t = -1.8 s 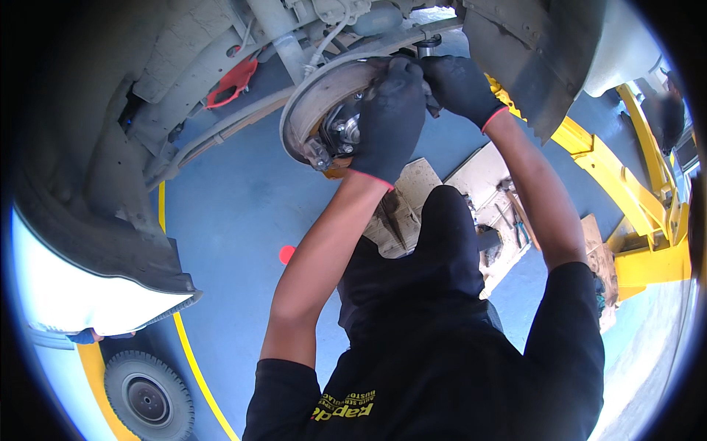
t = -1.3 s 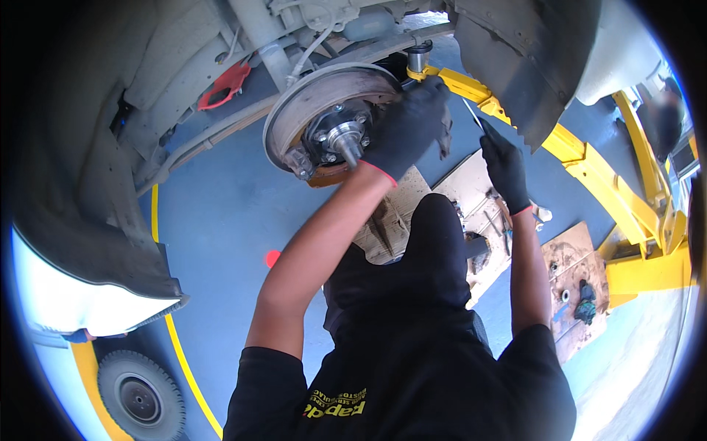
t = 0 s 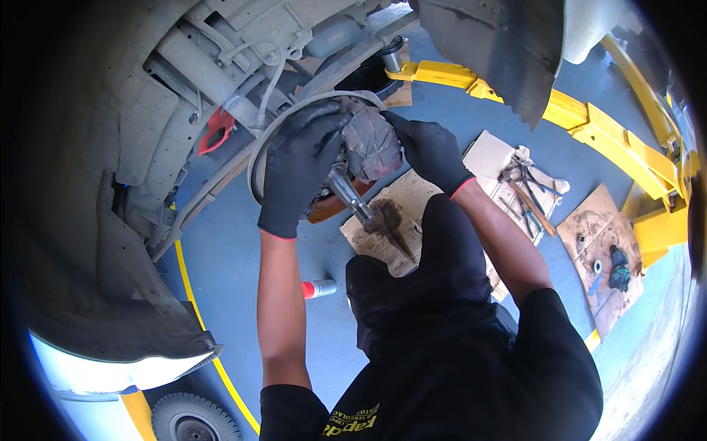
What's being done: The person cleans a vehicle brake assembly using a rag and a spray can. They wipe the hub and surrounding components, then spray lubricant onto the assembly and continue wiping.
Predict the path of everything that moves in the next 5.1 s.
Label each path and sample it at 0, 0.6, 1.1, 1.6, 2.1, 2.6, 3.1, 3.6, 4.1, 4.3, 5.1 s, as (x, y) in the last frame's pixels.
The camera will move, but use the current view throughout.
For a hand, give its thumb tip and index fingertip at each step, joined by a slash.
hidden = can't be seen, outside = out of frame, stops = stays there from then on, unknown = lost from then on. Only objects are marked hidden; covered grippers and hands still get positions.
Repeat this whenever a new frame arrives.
dirty gray-purple rag: (370, 141) (357, 133) (364, 138) (362, 125) (368, 126) (364, 120) (367, 125) (375, 128) (367, 101) (368, 102) (396, 126)
screwdriver with black and blue handle: (383, 110) (395, 119) (391, 115) (388, 91) (389, 112) (397, 111) (385, 107) (387, 108) hidden hidden hidden
left hand: (336, 136)/(342, 113) (320, 113)/(327, 100) (341, 112)/(334, 100) (344, 110)/(327, 94) (344, 105)/(338, 96) (343, 99)/(331, 91) (345, 101)/(342, 94) (383, 126)/(381, 114) (392, 122)/(387, 115) (397, 121)/(393, 112) (415, 134)/(413, 125)
right hand: (401, 134)/(383, 112) (417, 134)/(399, 114) (385, 127)/(382, 110) (383, 95)/(377, 76) (397, 122)/(398, 119) (408, 121)/(413, 119) (400, 125)/(393, 116) (400, 125)/(398, 118) (411, 118)/(407, 112) (414, 116)/(410, 111) (418, 154)/(415, 139)

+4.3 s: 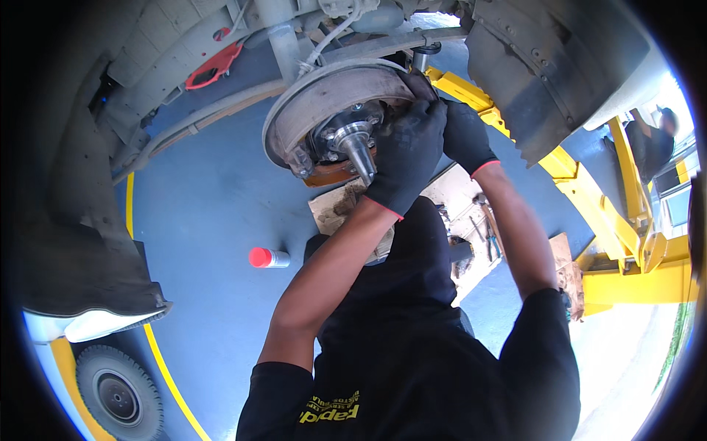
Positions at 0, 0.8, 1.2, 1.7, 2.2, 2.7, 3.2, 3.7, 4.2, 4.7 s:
dirty gray-purple rag: (420, 88) (423, 120) (426, 97) (416, 130) (421, 141) (412, 132) (413, 141) (412, 135) (418, 129) (423, 124)
screwdriver with black and blue handle: hidden hidden hidden hidden hidden (417, 147) (434, 152) (423, 163) (427, 165) (415, 138)
left hand: (439, 116)/(438, 107) (437, 134)/(438, 125) (442, 116)/(439, 108) (437, 138)/(433, 130) (431, 155)/(421, 129) (408, 155)/(402, 130) (411, 138)/(413, 131) (401, 128)/(413, 123) (404, 132)/(420, 128) (398, 150)/(414, 135)
right hand: (439, 118)/(436, 112) (422, 153)/(423, 139) (414, 139)/(416, 128) (407, 144)/(408, 131) (398, 153)/(397, 144) (422, 157)/(417, 153) (438, 171)/(431, 153) (417, 141)/(408, 134) (416, 142)/(408, 136) (411, 143)/(408, 132)

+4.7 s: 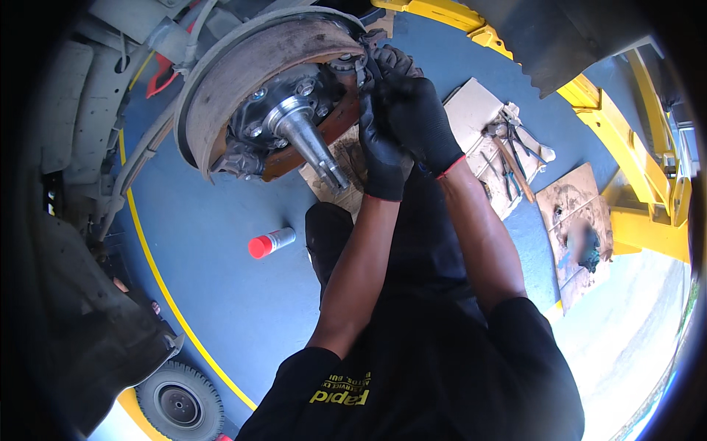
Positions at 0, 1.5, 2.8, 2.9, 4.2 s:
dirty gray-purple rag: (391, 64) (381, 79) (388, 47) (390, 52) (386, 58)
screwdriver with black and blue handle: (381, 86) (418, 134) (400, 125) stops
left hand: (366, 104)/(382, 81) (387, 108)/(393, 93) (382, 86)/(395, 79) (383, 87)/(396, 80) (388, 91)/(404, 81)
right hand: (377, 95)/(371, 80) (405, 116)/(388, 108) (370, 65)/(360, 63) (372, 63)/(363, 59) (373, 73)/(369, 76)

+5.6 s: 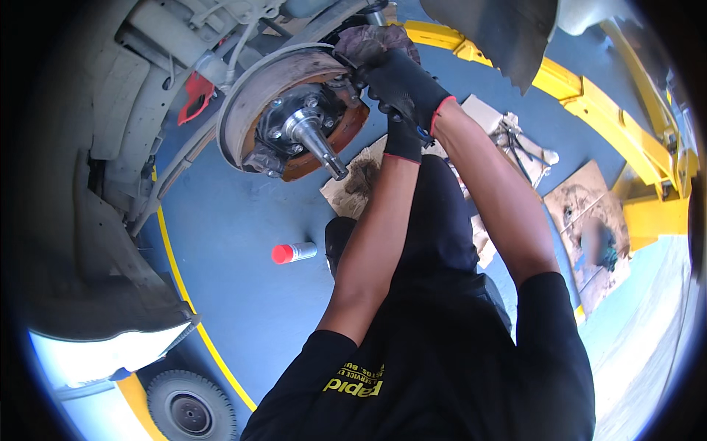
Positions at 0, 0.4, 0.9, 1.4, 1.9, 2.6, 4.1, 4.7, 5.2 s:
dirty gray-purple rag: (373, 43) (383, 38) (392, 94) (403, 156) (373, 84) (390, 139) (303, 172) (333, 156) (328, 164)
screwdriver with black and blue handle: (398, 108) (406, 121) (415, 134) (422, 146) (395, 104) (409, 142) (313, 178) (337, 165) (332, 181)
left hand: (385, 81)/(408, 69) (405, 75)/(422, 62) (413, 108)/(422, 98) (401, 161)/(400, 144) (369, 114)/(372, 103) (385, 157)/(387, 145) (284, 172)/(276, 160) (324, 155)/(320, 145) (314, 157)/(310, 152)
right hand: (358, 74)/(356, 78) (374, 69)/(375, 67) (393, 101)/(392, 101) (430, 159)/(424, 149) (404, 119)/(394, 109) (414, 156)/(404, 147) (331, 197)/(323, 176) (342, 177)/(336, 168) (334, 190)/(344, 193)

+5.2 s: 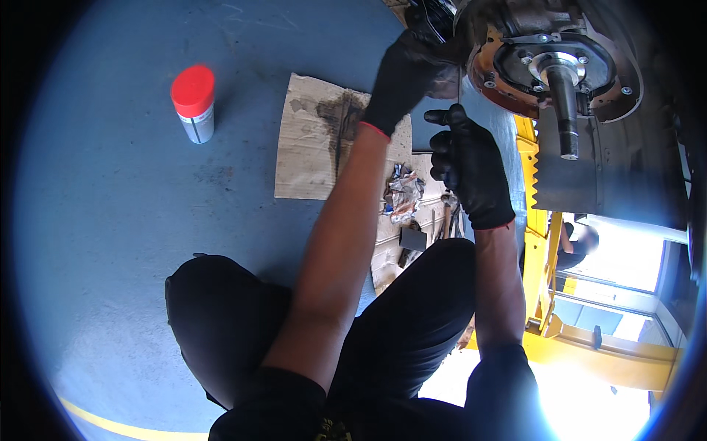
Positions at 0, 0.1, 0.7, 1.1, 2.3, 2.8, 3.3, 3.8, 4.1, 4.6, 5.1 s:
dirty gray-purple rag: (444, 77) (438, 76) (416, 105) (418, 110) (445, 78) (451, 39) (448, 69) (437, 41) (447, 83) (444, 48) (434, 33)
screwdriver with black and blue handle: (458, 101) (457, 93) (456, 98) (458, 100) (462, 99) (464, 81) (465, 102) (458, 83) (466, 100) (462, 75) (456, 79)
left hand: (456, 56)/(445, 44) (448, 56)/(440, 41) (435, 68)/(437, 63) (458, 60)/(460, 68) (452, 60)/(455, 53) (452, 48)/(443, 33) (462, 61)/(452, 55) (441, 52)/(435, 41) (461, 63)/(447, 58) (453, 50)/(446, 41) (444, 47)/(429, 38)
right hand: (453, 112)/(426, 121) (456, 106)/(428, 120) (469, 80)/(443, 100) (467, 86)/(436, 104) (453, 115)/(440, 131) (459, 105)/(443, 117) (447, 139)/(446, 131) (439, 114)/(440, 117) (445, 152)/(452, 129) (439, 110)/(442, 110) (448, 86)/(447, 105)

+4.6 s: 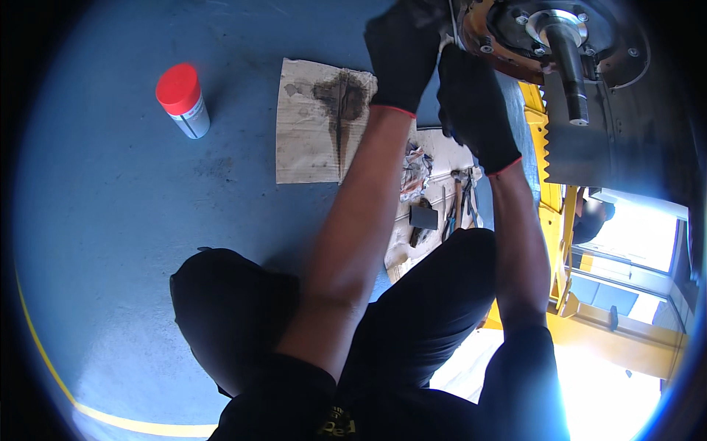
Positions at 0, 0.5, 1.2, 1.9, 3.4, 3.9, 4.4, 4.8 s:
dirty gray-purple rag: (433, 15) (422, 2) (455, 44) (443, 28) (460, 47) (440, 34) (435, 37) (418, 17)
screwdriver with black and blue handle: (455, 42) (447, 45) (490, 96) (469, 60) (475, 72) (461, 61) (461, 59) (450, 50)
left hand: (443, 17)/(435, 8) (433, 15)/(418, 8) (460, 43)/(455, 37) (449, 27)/(445, 16) (462, 43)/(454, 37) (436, 41)/(432, 39) (434, 42)/(430, 34) (422, 34)/(418, 28)
right hand: (435, 80)/(438, 80) (440, 54)/(441, 73) (493, 116)/(479, 109) (467, 108)/(457, 88) (473, 105)/(467, 91) (455, 94)/(452, 73) (448, 99)/(447, 81) (442, 90)/(441, 69)

